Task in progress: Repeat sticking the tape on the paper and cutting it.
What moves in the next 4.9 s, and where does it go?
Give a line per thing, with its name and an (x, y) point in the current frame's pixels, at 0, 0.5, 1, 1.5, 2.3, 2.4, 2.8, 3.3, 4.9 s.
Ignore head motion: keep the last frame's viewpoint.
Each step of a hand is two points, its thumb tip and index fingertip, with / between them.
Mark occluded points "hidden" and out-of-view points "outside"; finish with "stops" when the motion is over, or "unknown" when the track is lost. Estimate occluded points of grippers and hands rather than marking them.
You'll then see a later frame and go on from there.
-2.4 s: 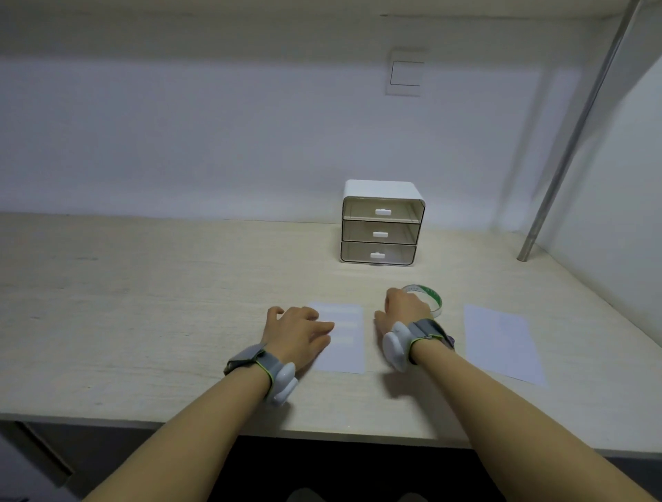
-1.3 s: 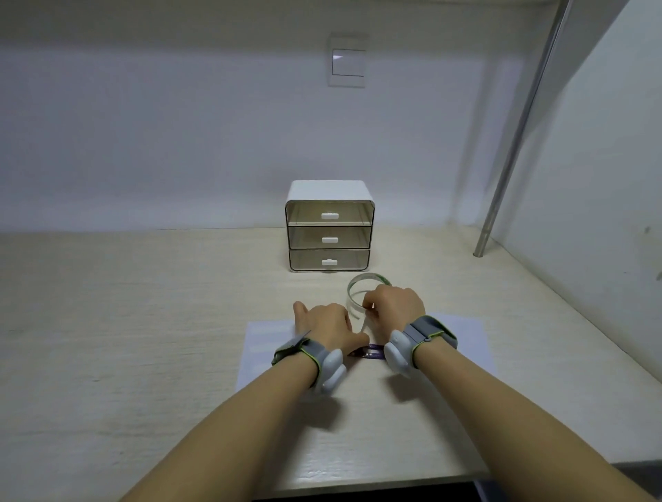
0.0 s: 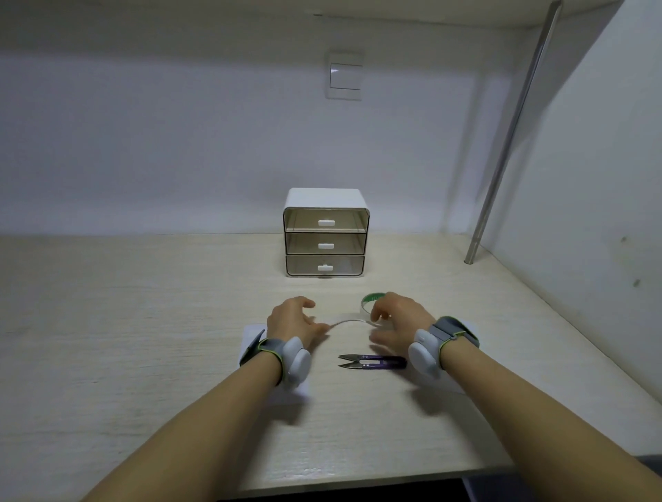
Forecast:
purple thread snips: (373, 362) (370, 357) (376, 303) (362, 299) (362, 326) (361, 341) (367, 347) (375, 355) (375, 355)
short white tape strip: hidden hidden hidden hidden (313, 304) (311, 306) (282, 342) (272, 370) (270, 361)
left hand: (327, 324)/(318, 309) (322, 320)/(320, 315) (316, 316)/(319, 319) (317, 306)/(319, 311) (297, 307)/(299, 310) (292, 310)/(295, 314) (259, 339)/(259, 345) (253, 369)/(251, 378) (265, 386)/(258, 340)
right hand: (373, 329)/(375, 317) (382, 346)/(393, 343) (368, 307)/(370, 302) (357, 302)/(362, 298) (356, 328)/(360, 325) (349, 342)/(358, 333) (305, 332)/(308, 341) (292, 359)/(295, 368) (286, 357)/(289, 331)

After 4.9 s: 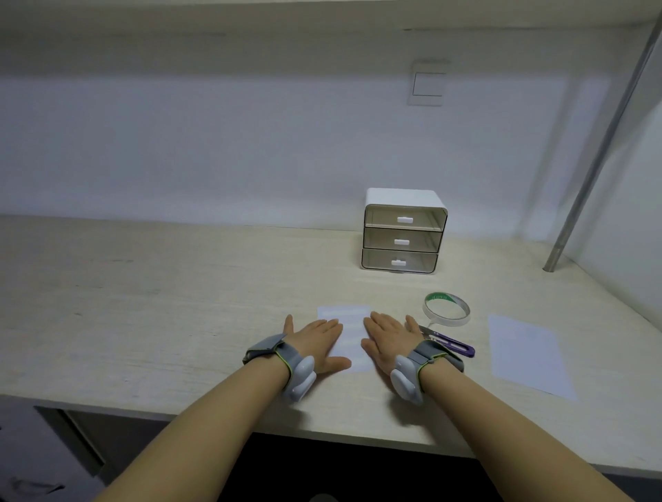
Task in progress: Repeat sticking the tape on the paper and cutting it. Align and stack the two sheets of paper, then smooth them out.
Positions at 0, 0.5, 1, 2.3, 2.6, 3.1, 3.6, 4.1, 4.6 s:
white paper sheet: (346, 338) (346, 338) (346, 338) (375, 360) (369, 362) (364, 365) stops
left hand: (348, 359)/(339, 321) (348, 364)/(330, 315) (351, 365)/(331, 318) (377, 314)/(379, 313) (381, 313)/(382, 313) (382, 316)/(377, 322) (376, 313)/(373, 326) (380, 315)/(371, 325) (374, 312)/(370, 323)
right hand: (366, 338)/(367, 316) (367, 303)/(380, 294) (377, 291)/(381, 290) (384, 335)/(383, 330) (387, 337)/(382, 337) stops

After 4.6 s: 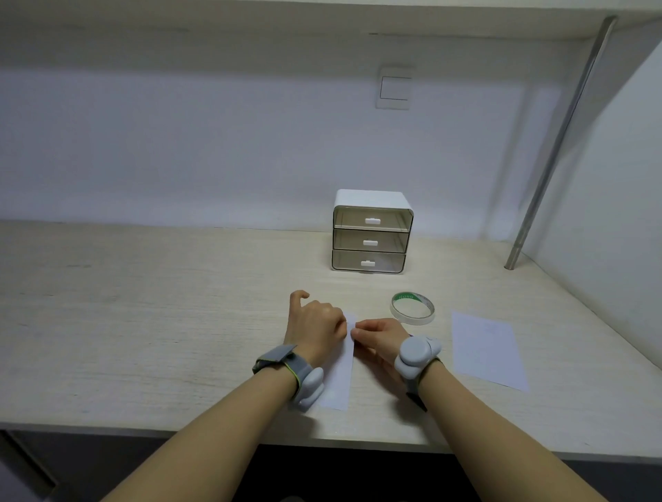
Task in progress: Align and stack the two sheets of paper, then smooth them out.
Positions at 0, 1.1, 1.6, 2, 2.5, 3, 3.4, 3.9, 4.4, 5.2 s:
white paper sheet: (330, 362) (325, 346) (328, 343) (328, 341) (324, 351) (328, 348) (329, 350) (329, 351) (331, 337) (329, 330)
left hand: (340, 312)/(337, 323) (311, 315)/(294, 305) (314, 321)/(299, 314) (343, 328)/(339, 329) (342, 320)/(343, 324) (337, 311)/(337, 320) (341, 314)/(340, 321) (336, 310)/(339, 318) (326, 315)/(297, 287) (320, 313)/(301, 278)
right hand: (351, 335)/(345, 338) (354, 322)/(350, 324) (351, 335)/(352, 338) (350, 332)/(348, 337) (348, 332)/(348, 338) (349, 327)/(349, 334) (350, 326)/(350, 333) (349, 325)/(350, 332) (352, 321)/(357, 329) (353, 334)/(353, 338)

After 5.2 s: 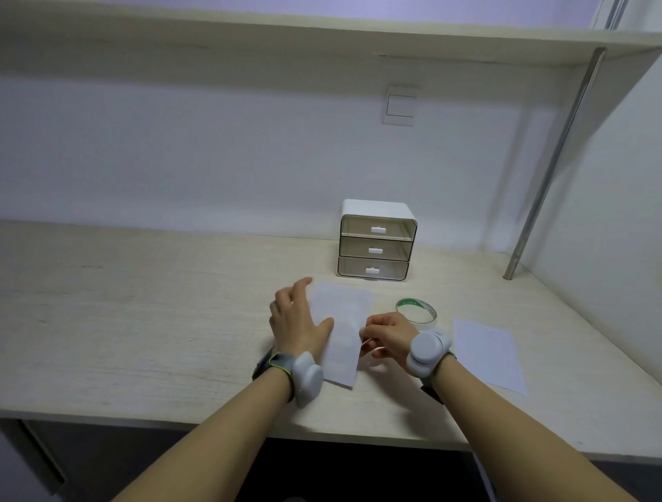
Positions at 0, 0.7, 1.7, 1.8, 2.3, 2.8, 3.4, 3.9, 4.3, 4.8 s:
white paper sheet: (337, 331) (334, 345) (342, 340) (344, 345) (337, 320) (340, 318) (349, 329) (350, 326) (352, 328) (346, 321)
white tape backing strip: hidden hidden (284, 320) (259, 325) (272, 332) stops
left hand: (329, 315)/(311, 281) (349, 311)/(347, 318) (259, 318)/(268, 330) (242, 323)/(254, 336) (324, 309)/(299, 301) (328, 313)/(304, 299) (355, 317)/(353, 323) (352, 317)/(350, 324) (354, 318)/(353, 325) (312, 310)/(317, 325)
right hand: (361, 336)/(361, 339) (359, 329)/(361, 338) (374, 336)/(375, 342) (375, 336)/(374, 341) (362, 314)/(360, 323) (359, 337)/(349, 334) (363, 335)/(359, 341) (365, 333)/(365, 341) (366, 332)/(362, 340) (370, 332)/(366, 339)

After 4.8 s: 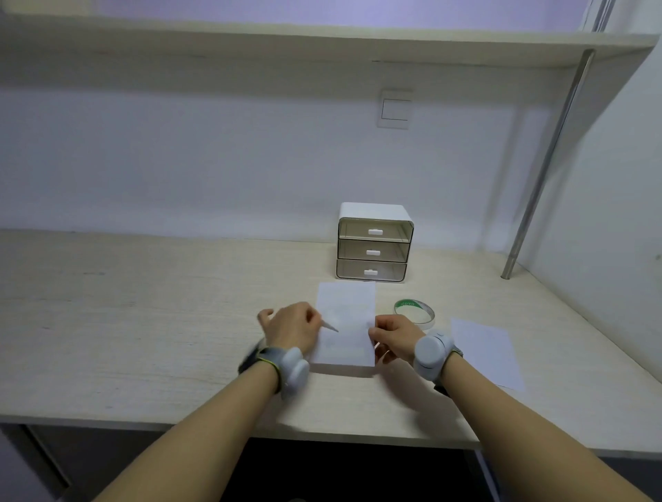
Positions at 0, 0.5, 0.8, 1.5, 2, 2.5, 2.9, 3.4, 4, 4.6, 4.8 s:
white paper sheet: (344, 323) (352, 322) (348, 307) (352, 313) (359, 321) (358, 321) (359, 319) (354, 319) (355, 342) stops
purple thread snips: hidden hidden hidden hidden hidden hidden hidden hidden (395, 335) (399, 349) (402, 355)
white tape backing strip: hidden hidden hidden hidden hidden hidden hidden (339, 336) (262, 331) hidden hidden
left hand: (311, 313)/(316, 327) (250, 315)/(252, 320) (321, 303)/(296, 303) (339, 326)/(328, 306) (363, 328)/(363, 331) (365, 328)/(362, 336) (360, 329)/(359, 341) (325, 320)/(327, 334) (249, 320)/(245, 330) (347, 332)/(354, 330) (379, 338)/(384, 328)
right hand: (369, 333)/(365, 340) (376, 328)/(364, 328) (369, 316)/(356, 317) (367, 343)/(361, 344) (371, 344)/(366, 349) (371, 338)/(374, 347) (370, 338)/(371, 347) (382, 340)/(381, 348) (390, 339)/(403, 344) (401, 354)/(407, 355) (404, 340)/(411, 338)

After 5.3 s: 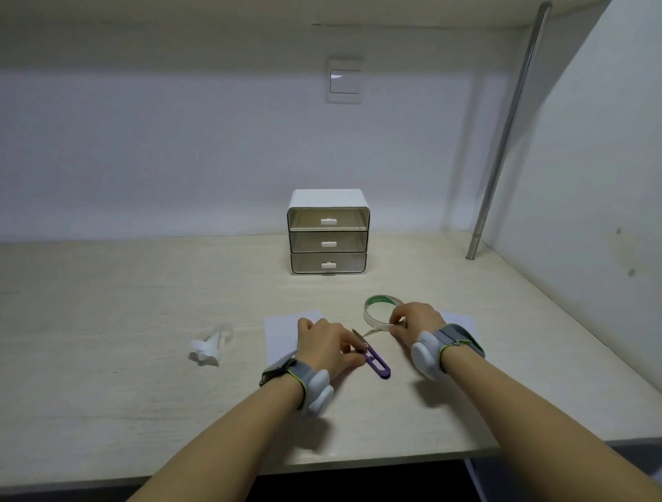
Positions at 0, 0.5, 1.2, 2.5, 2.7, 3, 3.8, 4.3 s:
white paper sheet: (451, 344) (451, 344) (460, 346) (298, 319) (296, 324) (292, 331) (293, 340) (295, 342)
tape roll with green core: (384, 313) (403, 296) stops
purple thread snips: (372, 356) (382, 352) (383, 343) hidden hidden hidden hidden hidden
left hand: (368, 349)/(368, 340) (378, 344)/(376, 336) (379, 341)/(386, 332) (276, 336)/(265, 315) (274, 342)/(265, 322) (272, 353)/(266, 335) (270, 362)/(255, 340) (273, 364)/(256, 340)
right hand: (394, 324)/(391, 324) (413, 305)/(411, 293) (458, 347)/(467, 323) (328, 316)/(341, 334) (327, 338)/(339, 346) (325, 343)/(333, 355) (332, 352)/(335, 358) (333, 354)/(336, 360)

